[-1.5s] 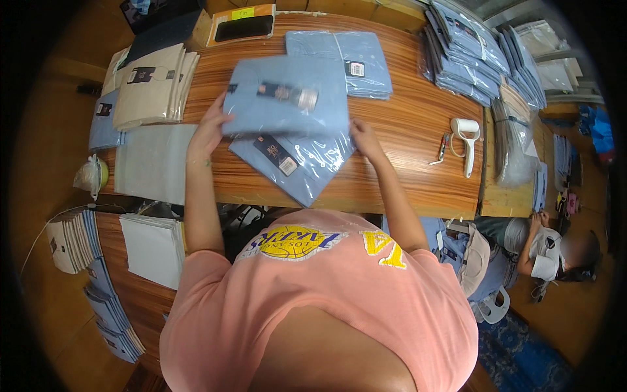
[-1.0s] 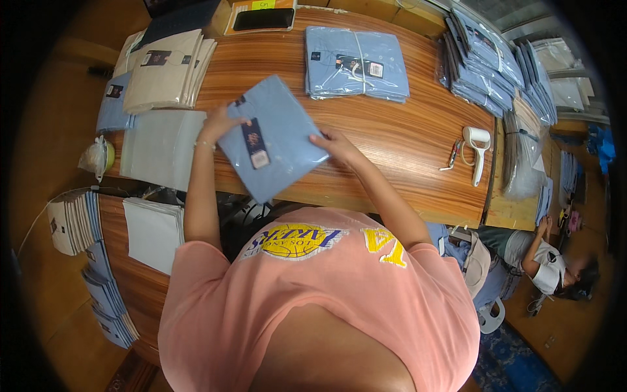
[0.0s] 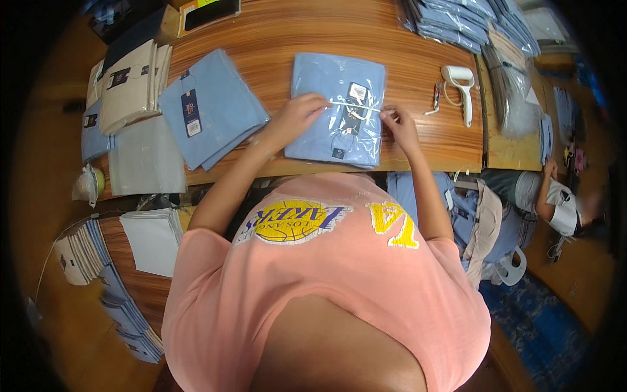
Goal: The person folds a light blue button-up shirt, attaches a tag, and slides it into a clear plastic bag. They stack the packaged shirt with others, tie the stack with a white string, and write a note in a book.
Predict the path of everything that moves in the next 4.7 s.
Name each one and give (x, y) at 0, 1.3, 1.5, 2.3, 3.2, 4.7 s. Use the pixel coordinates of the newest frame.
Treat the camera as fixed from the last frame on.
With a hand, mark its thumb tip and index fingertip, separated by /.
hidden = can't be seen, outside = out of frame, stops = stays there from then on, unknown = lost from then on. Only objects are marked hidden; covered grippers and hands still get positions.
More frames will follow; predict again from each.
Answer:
bagged light blue shirt: (208, 108) (208, 108) (208, 108) (208, 108) (208, 108) (202, 123)
bagged light blue shirt: (336, 108) (401, 130) (419, 143) (422, 140) (441, 146) (334, 111)
bagged light blue shirt: hidden (323, 111) (332, 112) (193, 89) (335, 112) hidden
white string: (351, 106) (266, 84) stops
left hand: (321, 114)/(328, 103) (302, 95)/(287, 89) (309, 102)/(291, 93) (152, 72)/(138, 75) (297, 88)/(292, 84) (229, 146)/(227, 126)
right hand: (379, 114)/(384, 112) (434, 132)/(429, 130) (453, 144)/(449, 139) (454, 141)/(450, 135) (466, 138)/(463, 130) (390, 113)/(388, 106)

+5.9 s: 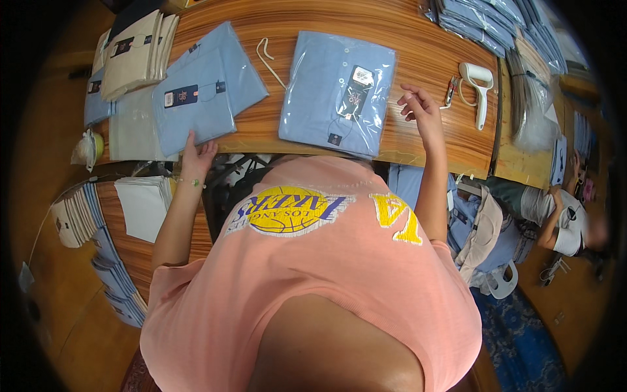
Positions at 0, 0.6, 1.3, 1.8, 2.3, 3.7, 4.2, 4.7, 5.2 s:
stack of bagged light blue shirts: (337, 95) (337, 95) (337, 95) (337, 95) (337, 95) (339, 88) (341, 52) (332, 38) (348, 53)
bagged light blue shirt: (194, 106) (173, 112) (342, 93) (339, 90) (339, 90) hidden hidden hidden hidden
bagged light blue shirt: (227, 71) (227, 71) (227, 71) (217, 79) (177, 68) (337, 84) hidden hidden hidden
left hand: (193, 130)/(200, 141) (163, 117)/(152, 107) (301, 92)/(295, 71) (189, 81)/(165, 93) (151, 68)/(147, 57) (297, 78)/(288, 73) (295, 44)/(303, 40) (287, 35)/(287, 34) (305, 101)/(288, 64)
right hand: (406, 94)/(401, 87) (374, 77)/(366, 71) (387, 95)/(392, 84) (397, 98)/(402, 85) (369, 77)/(371, 62) (385, 88)/(387, 84) (382, 43)/(383, 40) (362, 42)/(376, 33) (384, 110)/(402, 86)

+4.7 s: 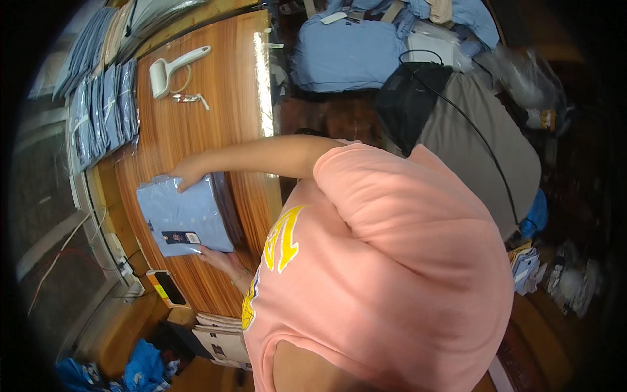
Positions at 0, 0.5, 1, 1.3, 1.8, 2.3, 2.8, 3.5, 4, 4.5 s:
left hand: (197, 245)/(198, 240) (240, 230)/(215, 245) (243, 222)/(217, 247) (240, 222)/(217, 244) (245, 221)/(227, 235) (243, 223)/(232, 232) (159, 263)/(148, 273) (156, 221)/(153, 218) (159, 220)/(154, 217) (162, 217)/(158, 214)
right hand: (181, 195)/(171, 181) (224, 169)/(199, 157) (229, 171)/(198, 160) (233, 165)/(206, 155) (226, 173)/(199, 158) (230, 169)/(203, 157) (149, 213)/(135, 212) (155, 218)/(150, 215) (157, 216)/(151, 214) (160, 215)/(155, 212)

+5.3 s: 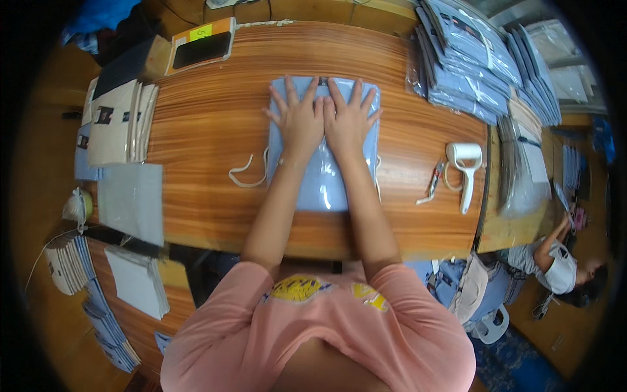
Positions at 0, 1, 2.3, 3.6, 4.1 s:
stack of bagged light blue shirts: (322, 149) (322, 149) (324, 174) (325, 176) (320, 181)
left hand: (322, 96)/(316, 76) (324, 91)/(315, 73) (301, 151)/(310, 130) (284, 183)/(274, 164) (285, 222)/(275, 203)
right hand: (328, 100)/(334, 79) (329, 94)/(335, 77) (336, 138)/(333, 119) (382, 164)/(392, 153) (355, 223)/(371, 197)

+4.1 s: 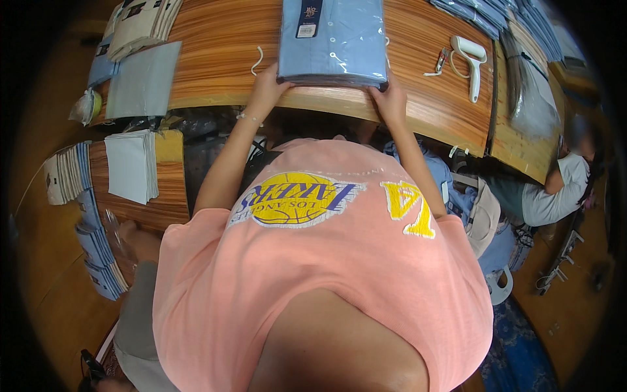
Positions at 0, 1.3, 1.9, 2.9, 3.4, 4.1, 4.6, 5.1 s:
white string: (258, 62) (258, 62) (258, 42) (349, 25) (341, 22) (346, 30) stops
left hand: (294, 84)/(286, 66) (294, 79)/(282, 58) (233, 47)/(229, 49) (349, 25)/(348, 27) (352, 33)/(349, 32) (356, 34)/(352, 18) (358, 32)/(357, 18) (360, 28)/(354, 30)
right hand: (365, 89)/(381, 66) (380, 76)/(387, 61) (408, 53)/(410, 53) (355, 20)/(358, 23) (344, 13)/(347, 17) (353, 24)/(351, 24) (365, 13)/(359, 17) (362, 41)/(367, 41)

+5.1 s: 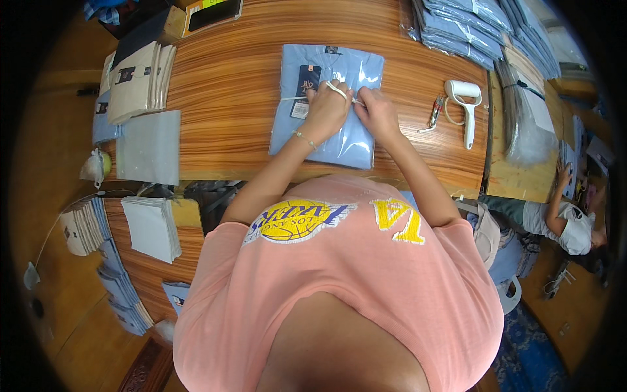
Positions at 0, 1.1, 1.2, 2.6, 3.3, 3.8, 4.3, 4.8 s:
white string: (340, 94) (359, 106) (366, 106) (375, 104) (378, 107) (374, 106) (379, 104) (372, 110)
left hand: (351, 94)/(346, 95) (364, 101)/(357, 101) (371, 101)/(366, 103) (367, 110)/(367, 106) (373, 107)/(374, 105) (370, 111)/(366, 109) (374, 103)/(364, 106) (371, 102)/(369, 102)
right hand: (354, 106)/(359, 105) (373, 109)/(368, 107) (373, 109)/(367, 106) (366, 112)/(366, 110) (365, 114)/(365, 111) (380, 102)/(379, 111) (369, 107)/(374, 105) (365, 124)/(365, 128)

